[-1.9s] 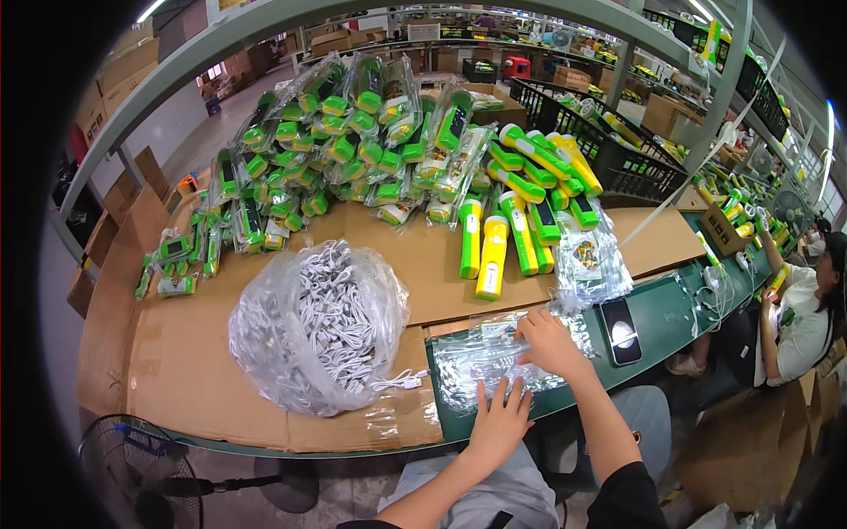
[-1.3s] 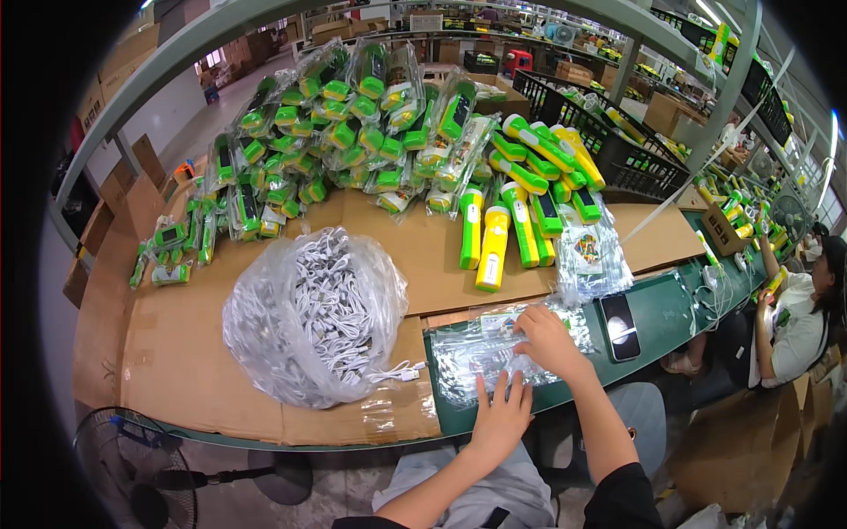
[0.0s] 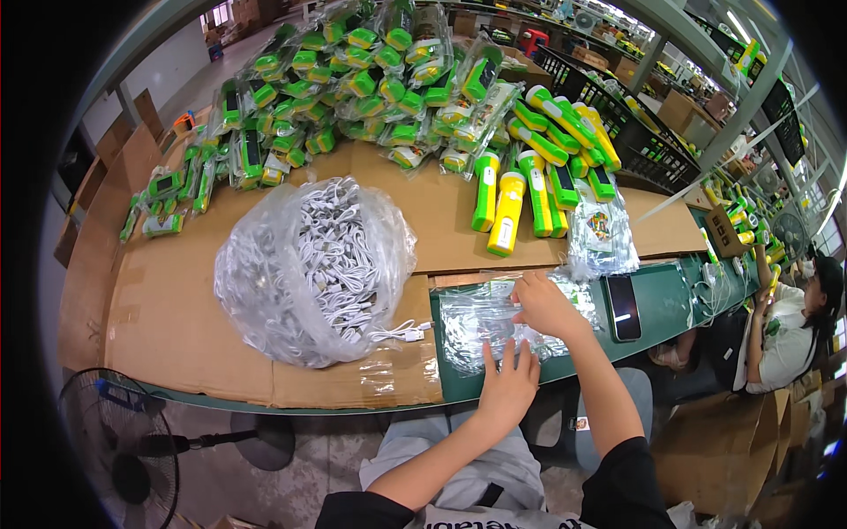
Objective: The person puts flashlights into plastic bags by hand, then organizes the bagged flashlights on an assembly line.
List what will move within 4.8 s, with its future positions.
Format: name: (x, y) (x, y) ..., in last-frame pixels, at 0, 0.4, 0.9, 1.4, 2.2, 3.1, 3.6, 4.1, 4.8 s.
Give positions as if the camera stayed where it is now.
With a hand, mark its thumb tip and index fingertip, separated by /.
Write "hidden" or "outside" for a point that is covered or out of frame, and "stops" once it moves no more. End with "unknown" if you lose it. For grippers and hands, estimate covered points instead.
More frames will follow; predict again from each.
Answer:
clear plastic bag: (500, 312) (500, 311) (512, 324) (555, 329) (551, 352) (518, 346) (542, 330) (544, 342) (531, 315)
left hand: (533, 388)/(532, 356) (533, 386)/(531, 354) (498, 347)/(499, 306) (500, 338)/(510, 316) (513, 357)/(512, 351) (461, 361)/(462, 357) (396, 347)/(395, 335) (524, 359)/(515, 350) (202, 225)/(189, 210)
right hand: (519, 321)/(520, 299) (521, 320)/(524, 300) (534, 325)/(535, 322) (610, 337)/(613, 334) (586, 347)/(593, 336) (575, 339)/(576, 336) (602, 350)/(602, 343) (583, 366)/(580, 356) (585, 345)/(582, 341)

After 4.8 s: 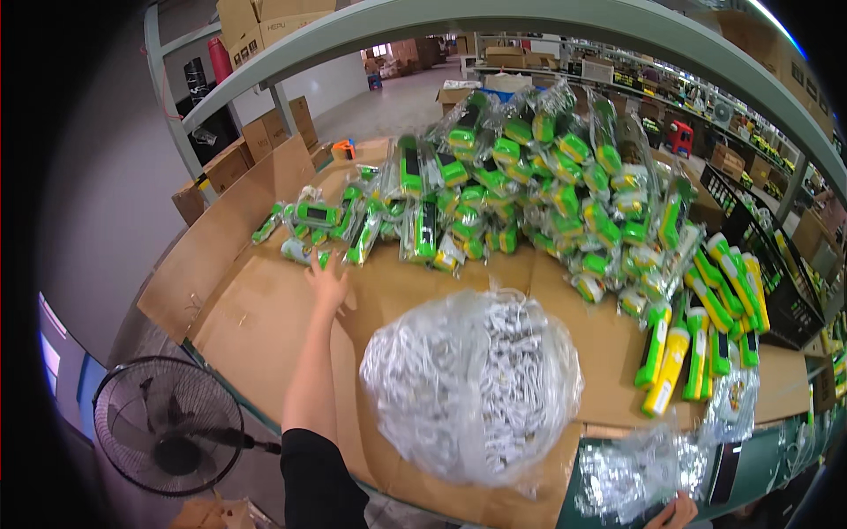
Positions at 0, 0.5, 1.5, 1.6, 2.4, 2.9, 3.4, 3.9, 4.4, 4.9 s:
yellow and green flashlight: (666, 372) (666, 372) (666, 372) (666, 372) (666, 372) (666, 372) (669, 369) (636, 370) (659, 476) (642, 486)
clear plastic bag: (648, 466) (664, 458) (654, 464) (644, 460) (651, 453) (652, 479) (665, 511) (674, 518) (655, 523) (655, 509)
left hand: (348, 271)/(337, 249) (317, 279)/(300, 268) (268, 279)/(268, 278) (259, 281)/(260, 278) unknown
right hand: (681, 502)/(680, 497) (678, 500)/(678, 499) (668, 499)/(668, 496) (663, 496)/(663, 495) (660, 497)/(666, 494) (668, 519)/(671, 518) outside outside (675, 525)/(677, 521) (689, 517)/(693, 513)

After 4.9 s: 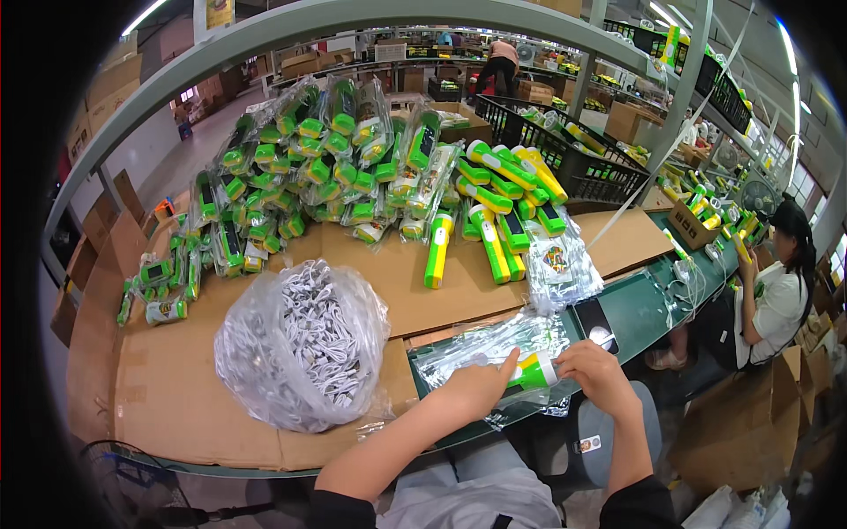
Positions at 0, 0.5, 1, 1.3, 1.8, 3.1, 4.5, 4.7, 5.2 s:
yellow and green flashlight: (520, 377) (518, 382) (500, 374) (515, 373) (521, 377) (450, 409) (151, 268) (156, 279) (179, 271)
clear plastic bag: (527, 384) (527, 384) (508, 371) (524, 371) (530, 376) (450, 407) (148, 270) (156, 278) (179, 271)
left hand: (496, 401)/(516, 349) (495, 396)/(509, 355) (454, 390)/(449, 385) (455, 396)/(439, 379) (447, 398)/(445, 400) (374, 399)/(373, 407) (133, 317)/(134, 307) (167, 313)/(165, 310) (484, 416)/(482, 396)
right hand: (570, 376)/(568, 369) (555, 367)/(554, 363) (561, 350)/(556, 346) (461, 402)/(460, 380) (460, 399)/(462, 392) (524, 377)/(528, 376) (534, 371)/(512, 368) (523, 384)/(514, 379) (499, 364)/(493, 331)

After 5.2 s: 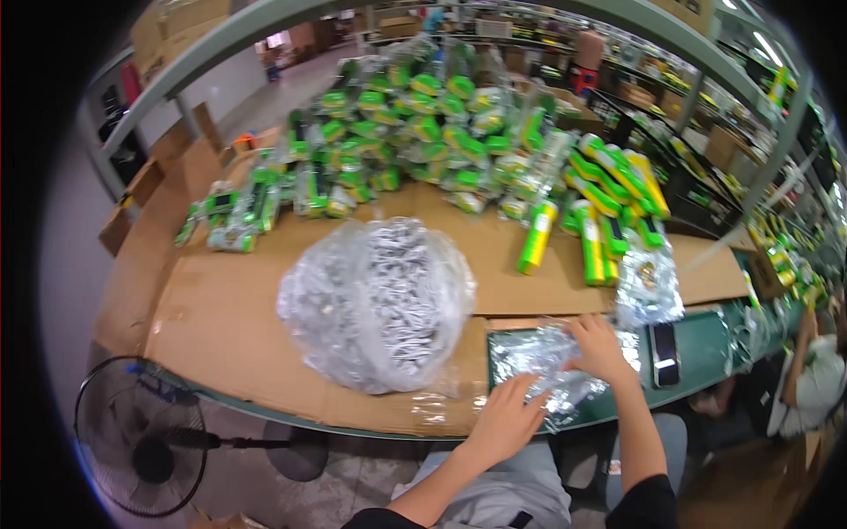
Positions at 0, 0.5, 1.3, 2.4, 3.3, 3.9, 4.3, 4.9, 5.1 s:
clear plastic bag: (556, 357) (556, 357) (556, 356) (568, 361) (607, 371) (575, 420) (570, 406) (555, 406) (546, 405)
left hand: (544, 417)/(548, 397) (555, 417)/(553, 390) (549, 414)/(548, 388) (547, 363)/(549, 330) (553, 387)/(568, 374) (560, 418)/(568, 411) (551, 400)/(548, 397) (544, 399)/(545, 397) (539, 396)/(542, 397)
right hand: (568, 367)/(572, 333) (567, 363)/(573, 334) (562, 355)/(568, 335) (564, 351)/(568, 345) (645, 386)/(647, 373) (585, 418)/(587, 414) (585, 408)/(594, 401) (550, 405)/(561, 397) (545, 407)/(555, 398)

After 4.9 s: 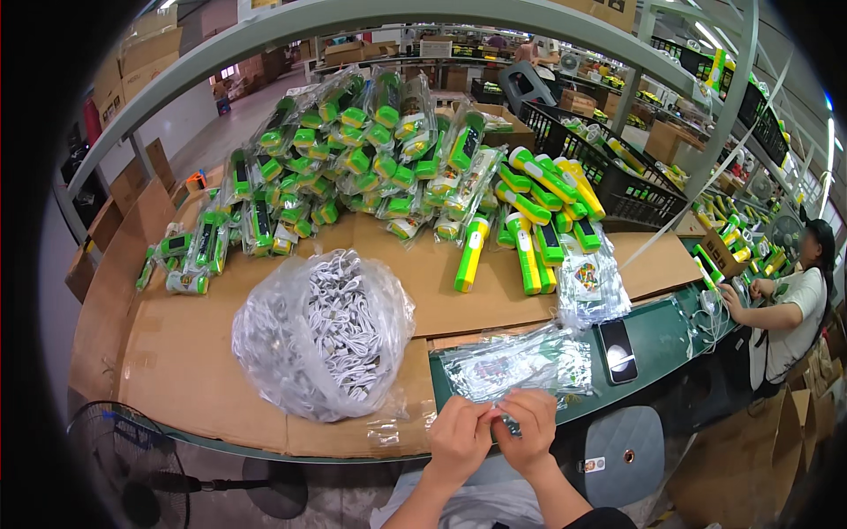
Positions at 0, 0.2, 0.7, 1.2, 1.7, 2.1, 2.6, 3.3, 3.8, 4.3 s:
yellow and green flashlight: (471, 253) (471, 253) (471, 253) (471, 253) (471, 253) (471, 253) (471, 253) (482, 273) (514, 306) (533, 383)
clear plastic bag: (498, 414) (489, 413) (477, 410) (543, 375) (522, 380) (514, 376) (525, 389) (559, 379) (535, 379) (531, 417)
coiled white USB cable: hidden hidden hidden hidden (327, 330) (317, 300) hidden hidden hidden hidden
left hand: (487, 408)/(486, 407) (482, 406)/(482, 406) (416, 408)/(412, 409) (350, 331)/(347, 323) (327, 341)/(333, 321) (320, 305)/(313, 285) (502, 404)/(505, 398) (476, 283)/(473, 285) (527, 346)/(494, 287) (516, 403)/(531, 371)
right hand: (496, 414)/(502, 404) (491, 416)/(497, 407) (548, 398)/(551, 397) (594, 403)/(596, 404) (575, 409)/(578, 409) (569, 405)/(570, 403) (556, 405)/(556, 400) (589, 415)/(591, 408) (568, 408)/(568, 403) (560, 409)/(562, 402)

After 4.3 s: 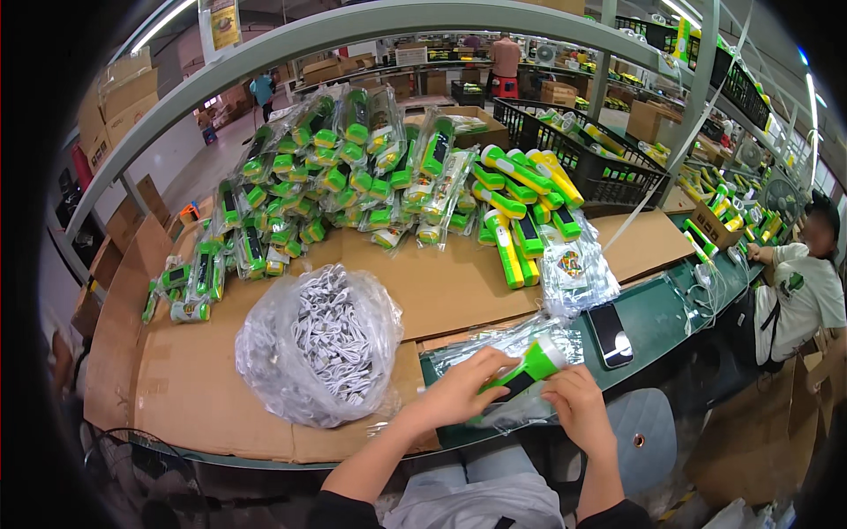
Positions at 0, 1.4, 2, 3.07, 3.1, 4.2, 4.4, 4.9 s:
yellow and green flashlight: (519, 374) (497, 384) (447, 452) (204, 263) stops
clear plastic bag: (513, 407) (496, 382) (436, 454) (204, 263) stops
clear plastic bag: hidden hidden hidden (487, 352) (487, 352) (488, 354) (493, 362) (509, 366)
left hand: (506, 395)/(519, 363) (445, 399)/(411, 357) (438, 444)/(412, 440) (384, 416)/(385, 409) (433, 426)/(435, 414) (530, 418)/(520, 389) (529, 417)/(519, 391) (507, 360)/(494, 361)
right hand: (552, 398)/(552, 392) (555, 367)/(551, 359) (537, 399)/(545, 401) (538, 374)/(542, 358) (530, 367)/(533, 350) (508, 355)/(506, 343) (515, 370)/(516, 357) (522, 384)/(515, 376)

